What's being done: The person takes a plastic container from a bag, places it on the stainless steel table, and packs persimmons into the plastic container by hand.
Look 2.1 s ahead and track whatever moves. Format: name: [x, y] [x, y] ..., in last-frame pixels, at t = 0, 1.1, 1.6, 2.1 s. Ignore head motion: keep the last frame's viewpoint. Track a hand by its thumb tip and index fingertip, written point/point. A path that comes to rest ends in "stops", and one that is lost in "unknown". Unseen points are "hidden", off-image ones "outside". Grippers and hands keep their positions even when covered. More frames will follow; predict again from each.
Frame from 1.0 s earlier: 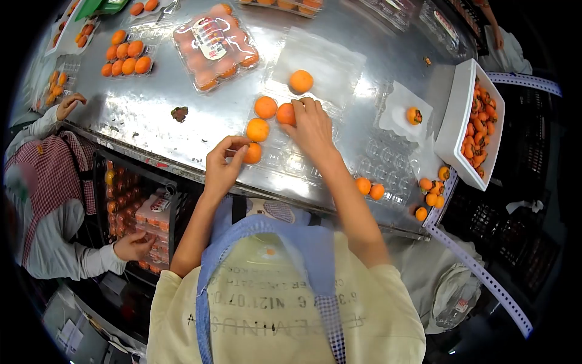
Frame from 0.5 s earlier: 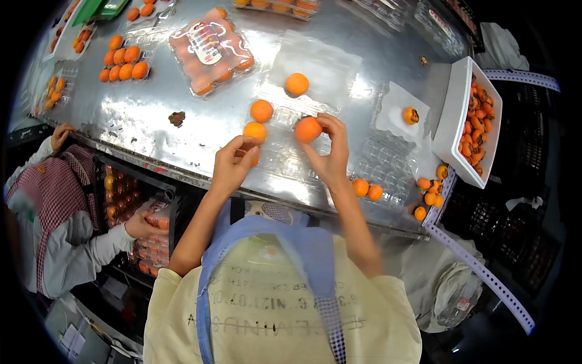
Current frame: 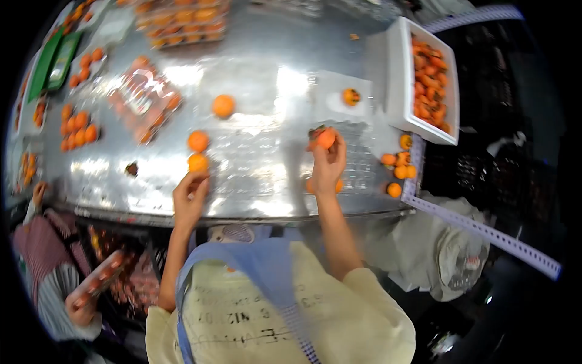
orange persimmon: [197, 141] [196, 141] [193, 145] [211, 176]
left hand: [205, 182]/[206, 176] [183, 178]/[182, 171] [184, 172]/[182, 162] [213, 196]/[202, 160]
right hand: [315, 145]/[332, 130] [197, 151]/[194, 131] [195, 160]/[188, 132] [222, 189]/[220, 158]

